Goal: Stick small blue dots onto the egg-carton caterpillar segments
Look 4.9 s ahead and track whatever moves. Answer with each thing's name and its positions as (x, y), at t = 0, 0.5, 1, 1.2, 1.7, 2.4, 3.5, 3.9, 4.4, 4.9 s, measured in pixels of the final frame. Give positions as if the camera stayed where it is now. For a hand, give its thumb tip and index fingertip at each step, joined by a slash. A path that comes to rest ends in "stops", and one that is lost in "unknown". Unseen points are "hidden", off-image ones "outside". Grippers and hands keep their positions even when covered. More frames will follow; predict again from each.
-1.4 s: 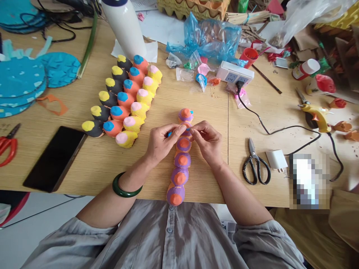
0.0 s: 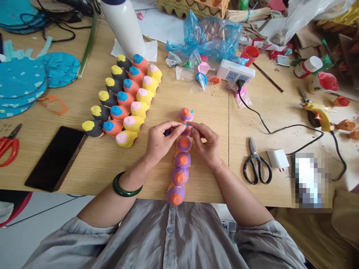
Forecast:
small blue clay dot: (187, 126) (186, 125) (188, 127) (188, 128) (189, 128) (179, 120) (180, 111) stops
left hand: (186, 126)/(185, 128) (186, 125)/(186, 127) (185, 127)/(186, 129) (187, 128)/(187, 132) (188, 129)/(187, 132) (180, 118)/(174, 125) (183, 108)/(178, 113) (182, 107)/(180, 112) (182, 109)/(178, 113) (181, 109)/(177, 113)
right hand: (192, 130)/(184, 125) (192, 130)/(183, 125) (191, 129)/(187, 123) (188, 130)/(185, 128) (189, 128)/(186, 128) (199, 117)/(194, 119) (197, 119)/(193, 119) (197, 120)/(193, 119) (199, 117)/(196, 117) (198, 120)/(194, 118)

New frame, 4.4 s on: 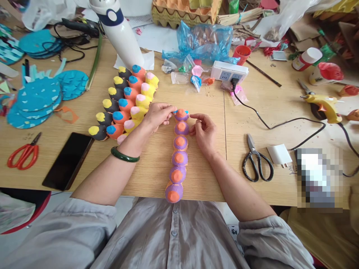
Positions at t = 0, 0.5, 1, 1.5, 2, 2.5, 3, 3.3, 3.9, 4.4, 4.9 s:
blue clay strip: hidden hidden hidden hidden hidden hidden (161, 121) (165, 126) (167, 126) (167, 127) (157, 122)
left hand: (177, 110)/(172, 114) (177, 111)/(172, 114) (175, 108)/(172, 113) (176, 112)/(172, 113) (176, 111)/(174, 113) (169, 111)/(174, 110) (170, 117)/(171, 107) (175, 118)/(180, 111) (175, 119)/(180, 111) (175, 120)/(180, 111) (164, 114)/(169, 107)
right hand: (193, 116)/(191, 117) (194, 120)/(189, 118) (194, 121)/(189, 119) (194, 122)/(189, 119) (193, 121)/(188, 119) (194, 121)/(189, 119) (194, 125)/(188, 113) (192, 127)/(182, 113) (190, 128)/(182, 114) (190, 128)/(182, 113) (192, 124)/(184, 113)

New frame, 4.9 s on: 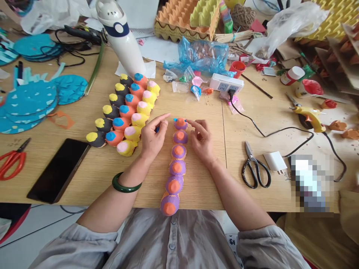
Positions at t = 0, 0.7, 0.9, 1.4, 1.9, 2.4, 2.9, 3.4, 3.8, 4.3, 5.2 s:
blue clay strip: (158, 129) (164, 129) (164, 130) (165, 132) (184, 129) (188, 129) (195, 121) stops
left hand: (166, 121)/(171, 114) (166, 121)/(170, 111) (165, 124)/(170, 123) (168, 124)/(174, 124) (182, 130)/(186, 118) (170, 120)/(176, 117) (163, 111)/(165, 117) (124, 175)/(126, 175) (104, 170)/(126, 162) (120, 169)/(129, 160) (122, 175)/(132, 162)
right hand: (193, 131)/(185, 121) (197, 129)/(190, 122) (198, 132)/(192, 130) (194, 133)/(188, 130) (191, 135)/(188, 128) (192, 131)/(189, 130) (197, 119)/(196, 120) (195, 116)/(196, 119) (194, 118)/(197, 122) stops

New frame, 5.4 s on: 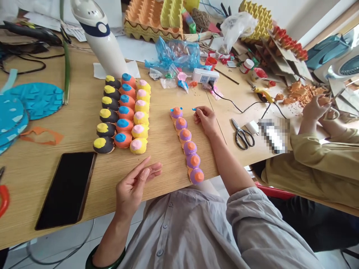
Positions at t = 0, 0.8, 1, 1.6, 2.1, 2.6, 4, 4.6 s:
left hand: (148, 169)/(150, 157) (156, 165)/(152, 157) (155, 165)/(152, 157) (153, 166)/(151, 158) (152, 166)/(152, 160) (152, 166)/(153, 160) (152, 166)/(153, 159) (151, 161)/(152, 155)
right hand: (193, 105)/(195, 111) (191, 107)/(191, 111) (190, 108)/(190, 111) stops

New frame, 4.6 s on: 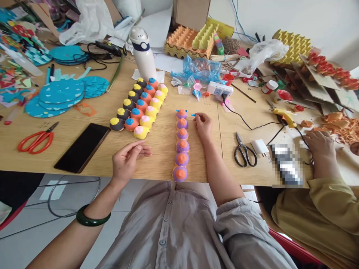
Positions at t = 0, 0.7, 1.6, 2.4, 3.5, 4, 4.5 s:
blue clay strip: (194, 115) (194, 117) (186, 117) stops
small blue clay piece: hidden hidden hidden hidden (177, 113) (176, 119) (179, 123)
left hand: (143, 144)/(147, 141) (184, 113)/(187, 110) (186, 117)/(188, 114) (184, 116)/(187, 114) (179, 111)/(181, 111) (185, 116)/(187, 116) (187, 119)/(190, 117)
right hand: (194, 113)/(193, 116) (196, 113)/(195, 115) (185, 119)/(187, 119) (186, 119)/(185, 120) (192, 114)/(187, 119) (190, 114)/(186, 121) (188, 114)/(186, 127)

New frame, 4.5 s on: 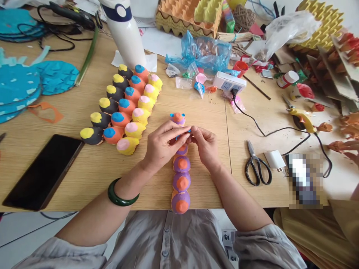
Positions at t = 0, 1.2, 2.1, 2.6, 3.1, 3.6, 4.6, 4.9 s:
blue clay strip: (190, 131) (187, 128) (188, 130) (195, 127) (195, 124) (197, 124) (192, 127) (188, 128)
small blue clay piece: (177, 137) hidden hidden (180, 124) (180, 126) (178, 128) (174, 132) hidden
left hand: (188, 132)/(193, 129) (184, 127)/(183, 138) (184, 129)/(184, 138) (180, 124)/(183, 128) (184, 129)/(187, 120) (188, 127)/(182, 135) (179, 126)/(182, 128) (188, 127)/(185, 136)
right hand: (191, 126)/(187, 140) (187, 132)/(184, 127) (185, 133)/(183, 131) (191, 128)/(190, 127) (195, 125)/(193, 123) (196, 125)/(193, 123) (194, 127)/(189, 124) (190, 128)/(186, 126)

